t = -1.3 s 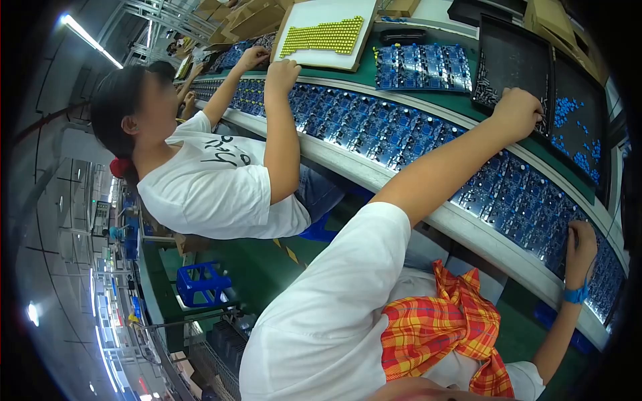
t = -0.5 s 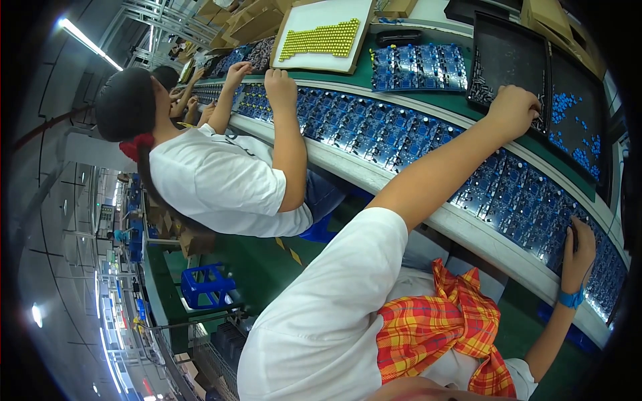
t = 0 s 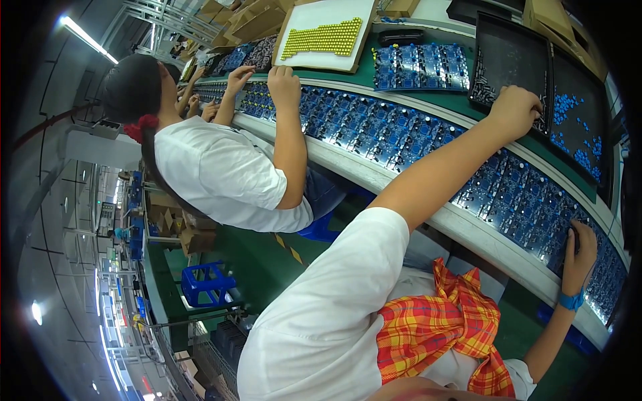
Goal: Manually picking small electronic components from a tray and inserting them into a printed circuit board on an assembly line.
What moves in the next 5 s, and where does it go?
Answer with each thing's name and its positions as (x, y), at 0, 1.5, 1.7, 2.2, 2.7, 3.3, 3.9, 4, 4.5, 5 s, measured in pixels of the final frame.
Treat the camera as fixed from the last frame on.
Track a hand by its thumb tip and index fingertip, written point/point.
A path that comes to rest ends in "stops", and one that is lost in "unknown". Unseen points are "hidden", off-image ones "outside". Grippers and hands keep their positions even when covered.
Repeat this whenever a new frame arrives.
small black capacitor: hidden hidden hidden hidden hidden hidden (534, 200) (530, 201) (532, 201) (547, 229)
left hand: (538, 116)/(538, 111) (540, 115)/(545, 117) (543, 110)/(546, 107) (543, 138)/(541, 133) (535, 128)/(536, 124) (528, 125)/(533, 123) (529, 198)/(533, 193) (526, 198)/(530, 194) (529, 199)/(534, 195) (541, 221)/(552, 223)
right hand: (576, 233)/(577, 222) (573, 237)/(575, 226) (576, 235)/(578, 225) (584, 231)/(584, 221) (584, 215)/(585, 208) (584, 219)/(586, 213) (596, 185)/(599, 174) (584, 165)/(588, 157) (589, 161)/(591, 154) (597, 160)/(595, 157)

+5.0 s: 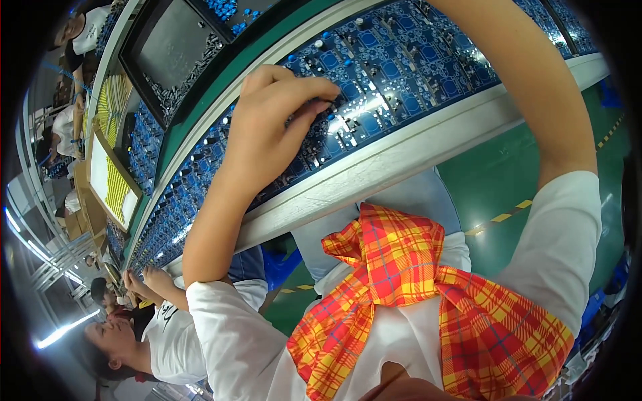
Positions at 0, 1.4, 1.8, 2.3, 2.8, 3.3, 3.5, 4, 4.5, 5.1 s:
small black capacitor: hidden hidden hidden hidden hidden hidden hidden (232, 108) (288, 130) (302, 124)
small blue disc capacitor: hidden (369, 48) (382, 67) (379, 89) hidden hidden hidden hidden hidden hidden
left hand: (318, 106)/(329, 89) (334, 102)/(352, 93) (337, 104)/(348, 102) (187, 54)/(181, 45) (202, 43)/(198, 46) (218, 63)/(218, 49) (217, 83)/(220, 70) (226, 117)/(229, 104) (273, 134)/(277, 120) (288, 126)/(294, 116)
right hand: outside (382, 45)/(378, 31) (391, 69)/(386, 55) (392, 86)/(381, 76) (414, 71)/(405, 66) (376, 41)/(365, 43) (359, 48)/(344, 48) (224, 27)/(224, 20) (226, 4)/outside outside

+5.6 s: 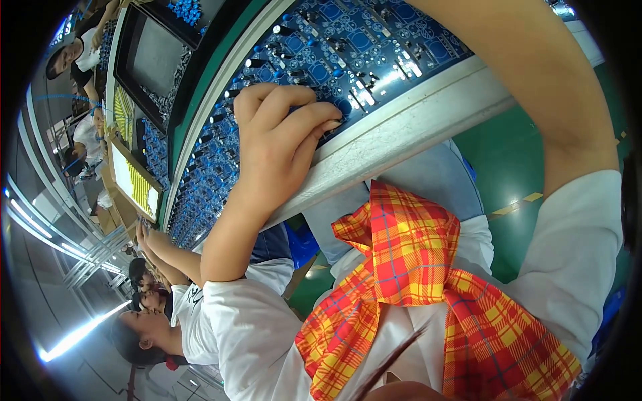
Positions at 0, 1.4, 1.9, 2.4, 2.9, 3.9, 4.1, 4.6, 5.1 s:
small black capacitor: hidden hidden hidden hidden (261, 35) (320, 25) hidden hidden hidden
left hand: (323, 125)/(332, 112) (199, 53)/(196, 49) (178, 62)/(182, 58) (162, 70)/(161, 62) (249, 42)/(251, 30) (306, 29)/(312, 19) (308, 27)/(312, 18) (209, 24)/(209, 2) (183, 79)/(180, 76)
right hand: outside outside outside outside outside outside outside outside (360, 3)/outside

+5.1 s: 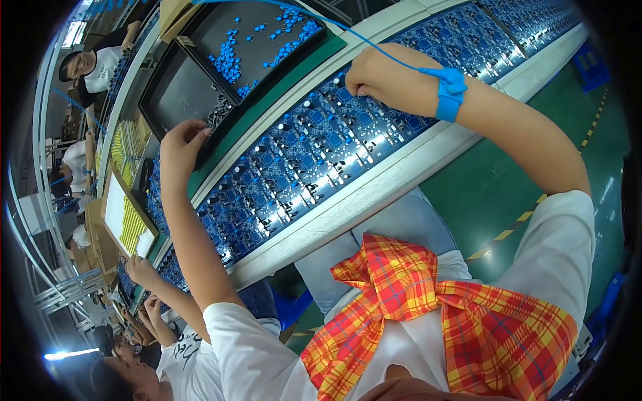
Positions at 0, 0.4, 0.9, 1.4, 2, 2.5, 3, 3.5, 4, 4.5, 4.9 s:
small black capacitor: hidden hidden (320, 125) (352, 127) hidden hidden hidden hidden hidden hidden hidden
small black capacitor: hidden hidden hidden hidden hidden hidden hidden hidden (285, 134) (330, 140) (358, 146)
left hand: (206, 130)/(202, 126) (196, 121)/(192, 117) (312, 131)/(318, 119) (341, 130)/(345, 122) (337, 129)/(353, 118) (362, 133)/(363, 125) (204, 141)/(199, 137) (199, 129)/(196, 126) (280, 139)/(279, 129) (321, 146)/(325, 135) (349, 148)/(357, 131)
right hand: (363, 91)/(362, 87) (364, 91)/(364, 88) (298, 34)/(293, 34) (286, 32)/(281, 30) (277, 23)/(272, 24) (306, 26)/(298, 24) (414, 77)/(407, 74) (390, 102)/(381, 98) (390, 113)/(384, 109) (393, 114)/(390, 112) (303, 27)/(298, 26)

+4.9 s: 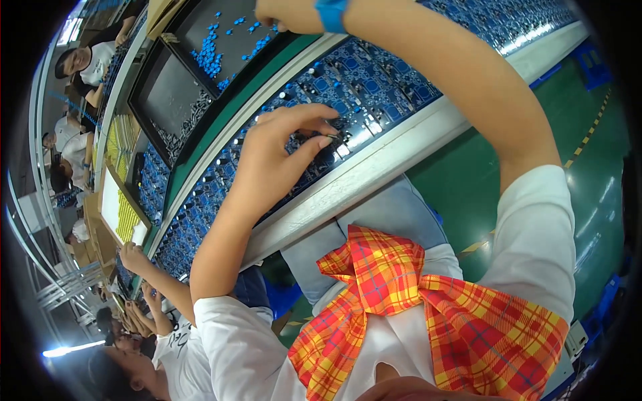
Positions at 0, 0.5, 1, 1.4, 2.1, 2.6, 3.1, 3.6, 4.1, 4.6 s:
small black capacitor: hidden hidden hidden hidden hidden hidden (273, 91) (309, 82) hidden hidden
left hand: (325, 140)/(333, 122) (334, 150)/(364, 139) (336, 155)/(357, 145) (363, 164)/(371, 156) (200, 119)/(197, 111) (185, 118)/(183, 112) (261, 93)/(265, 83) (299, 87)/(303, 76) (330, 78)/(344, 68) (328, 76)/(344, 70)
right hand: (280, 17)/(276, 16) (235, 26)/(249, 14) (260, 7)/(264, 7) (273, 10)/(276, 5) (386, 25)/(378, 21) (367, 33)/(361, 28) (359, 36)/(355, 34) (293, 8)/(291, 9) (276, 14)/(273, 13) (255, 10)/(248, 10)

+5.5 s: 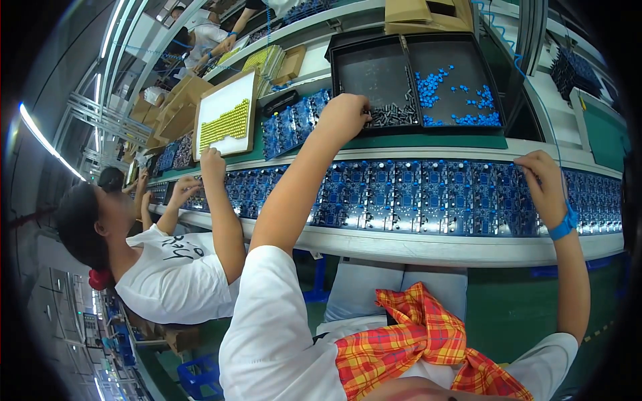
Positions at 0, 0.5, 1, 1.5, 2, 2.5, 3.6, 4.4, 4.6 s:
small black capacitor: hidden hidden hidden (466, 178) (484, 184) (487, 189) hidden hidden hidden
left hand: (369, 118)/(366, 112) (368, 112)/(366, 109) (382, 111)/(383, 107) (458, 176)/(464, 169) (478, 183)/(483, 177) (481, 187)/(487, 182) (491, 200)/(497, 200) (373, 111)/(376, 103) (380, 112)/(382, 104)
right hand: (528, 169)/(522, 160) (518, 169)/(513, 161) (520, 177)/(517, 171) (512, 181)/(511, 175) (513, 185)/(514, 182) (508, 149)/(509, 149) (459, 84)/(459, 83) (522, 205)/(520, 196) (523, 210)/(520, 203)

